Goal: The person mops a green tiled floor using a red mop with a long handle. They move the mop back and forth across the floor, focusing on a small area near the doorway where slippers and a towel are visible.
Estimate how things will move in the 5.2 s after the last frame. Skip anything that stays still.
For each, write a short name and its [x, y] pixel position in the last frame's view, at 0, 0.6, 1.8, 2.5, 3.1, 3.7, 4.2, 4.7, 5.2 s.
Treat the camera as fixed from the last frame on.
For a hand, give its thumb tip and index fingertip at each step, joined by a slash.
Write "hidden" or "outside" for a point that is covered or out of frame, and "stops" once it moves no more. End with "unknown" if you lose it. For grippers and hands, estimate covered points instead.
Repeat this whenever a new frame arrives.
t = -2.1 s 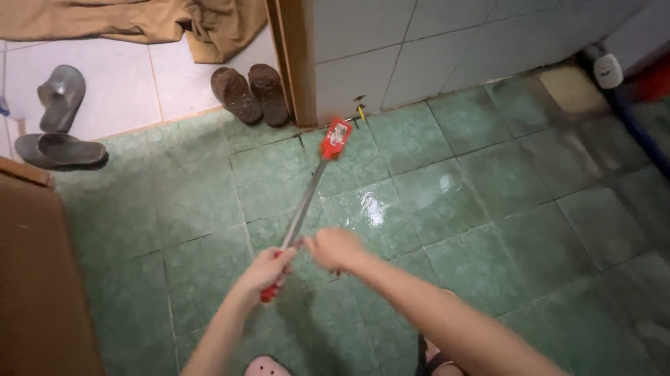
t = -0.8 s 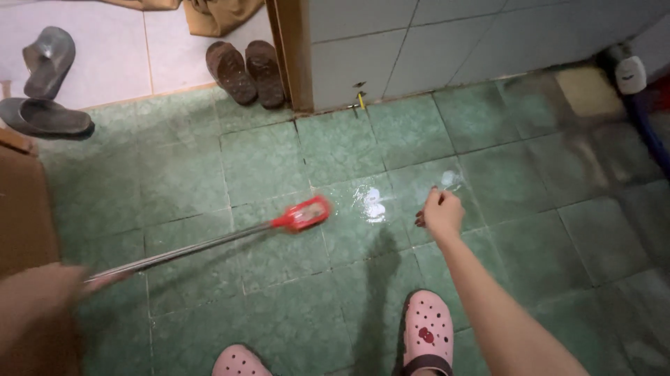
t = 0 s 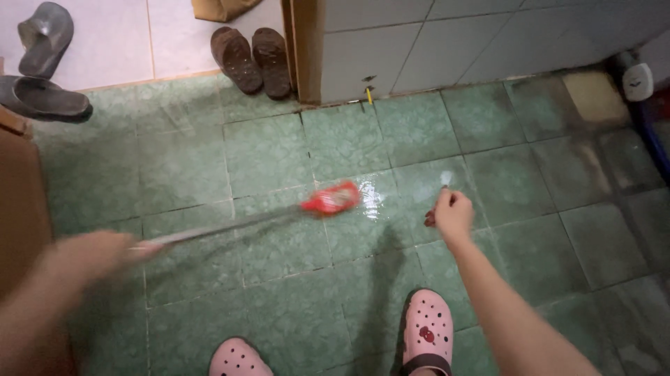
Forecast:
red long-handled scrub mop: [218, 229] [242, 197] [413, 257] [416, 247] [427, 228] [410, 205] [396, 219] [404, 241] [362, 228]
left hand: [163, 247]/[129, 262] [207, 215]/[171, 235] [325, 243]/[326, 239] [319, 251]/[322, 246] [324, 250]/[330, 246] [311, 248]/[315, 242] [311, 250]/[316, 244] stops
right hand: [446, 189]/[437, 208] [438, 191]/[429, 207] [402, 279]/[405, 291] [432, 279]/[443, 298] [460, 256]/[478, 271] [433, 234]/[448, 252] [416, 245]/[428, 264] [440, 260]/[457, 268] [393, 247]/[414, 259]

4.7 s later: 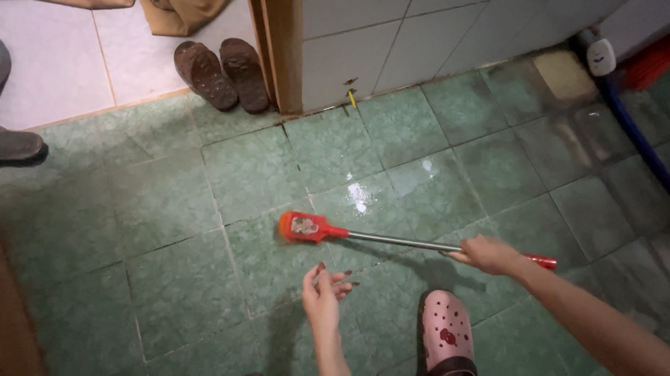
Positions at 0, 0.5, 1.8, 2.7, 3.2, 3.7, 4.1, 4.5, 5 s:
red long-handled scrub mop: [411, 243] [369, 237] [386, 209] [436, 200] [441, 219] [457, 246] [448, 246] [448, 234] [475, 249]
left hand: [322, 270]/[323, 267] [325, 269]/[327, 265] [327, 267]/[330, 261] [326, 258]/[330, 256] [330, 255]/[334, 249] [326, 251]/[328, 246] [325, 253]/[326, 247] [316, 252]/[316, 245] [326, 235]/[328, 233]
right hand: [451, 258]/[468, 263] [403, 253]/[426, 261] [414, 237]/[439, 249] [473, 242]/[477, 247] [487, 258]/[495, 264] [508, 261]/[512, 268] [495, 266]/[499, 272] [492, 256]/[497, 260] [525, 269]/[529, 273]

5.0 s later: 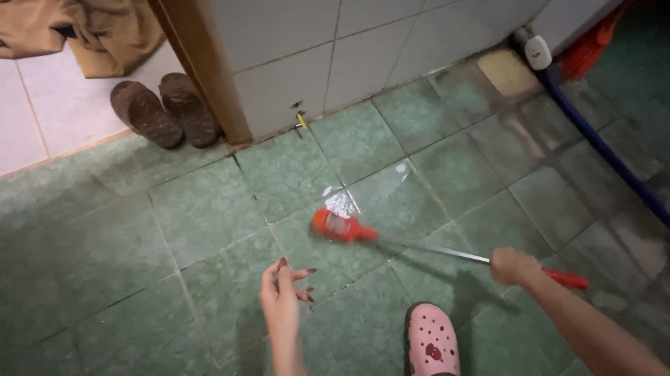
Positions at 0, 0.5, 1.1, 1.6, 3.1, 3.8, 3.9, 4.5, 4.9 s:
red long-handled scrub mop: [445, 252] [427, 227] [426, 275] [445, 251] [333, 229] [306, 227] [338, 218] [220, 276] [341, 225]
left hand: [284, 267]/[287, 264] [287, 270]/[289, 263] [290, 271]/[291, 263] [290, 269]/[293, 265] [323, 266]/[328, 268] [278, 262]/[267, 278] [312, 246]/[297, 265] [180, 313]/[159, 335] [315, 246]/[303, 258]
right hand: [494, 265]/[499, 269] [480, 257]/[484, 261] [478, 284]/[482, 286] [492, 268]/[497, 275] [344, 244]/[347, 266] [397, 227]/[396, 240] [404, 228]/[401, 242] [398, 218]/[396, 232] [414, 223]/[411, 235]

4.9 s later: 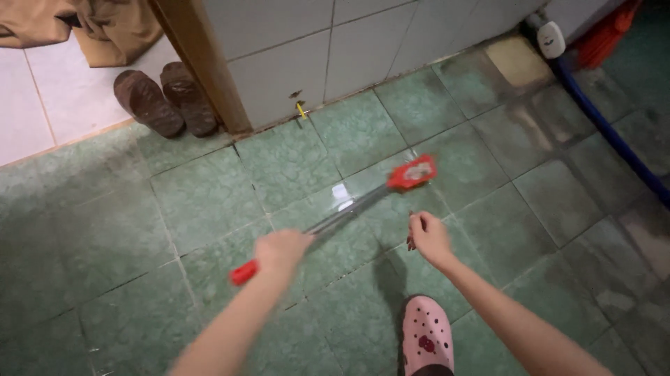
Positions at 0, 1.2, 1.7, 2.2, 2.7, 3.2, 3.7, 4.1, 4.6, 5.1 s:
red long-handled scrub mop: [337, 217] [212, 306] [298, 256] [226, 293] [230, 273] [294, 237] [148, 296] [307, 214] [153, 251] [279, 226]
left hand: [310, 238]/[299, 250] [158, 348]/outside [265, 278]/[242, 304] [190, 329]/[170, 356] [198, 303]/[174, 331] [261, 269]/[246, 289] [92, 346]/outside [283, 240]/[271, 255] [115, 306]/[102, 338] [255, 262]/[250, 274]
right hand: [412, 217]/[409, 229] [401, 220]/[403, 238] [410, 224]/[410, 236] [402, 216]/[405, 236] [401, 218]/[406, 238] [393, 225]/[394, 237] [393, 224]/[396, 235] [389, 229]/[392, 240] [372, 224]/[377, 238] [353, 240]/[362, 257]

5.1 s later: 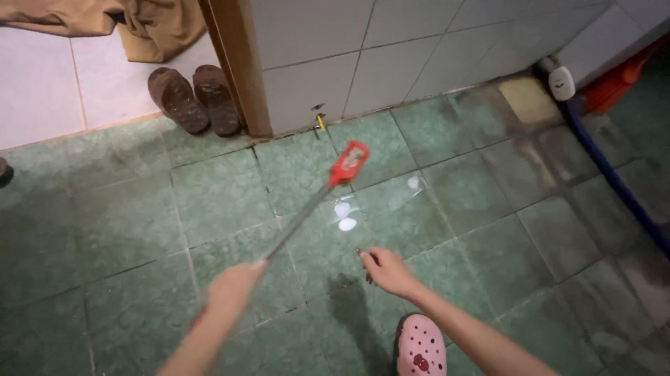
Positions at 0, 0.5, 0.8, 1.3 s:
red long-handled scrub mop: [290, 232] [286, 264] [246, 231] [269, 224]
left hand: [263, 264]/[256, 275] [255, 299]/[232, 319] [228, 270]/[215, 292] [248, 262]/[237, 289]
right hand: [361, 254]/[368, 271] [364, 251]/[368, 265] [378, 246]/[379, 259] [380, 244]/[384, 260]

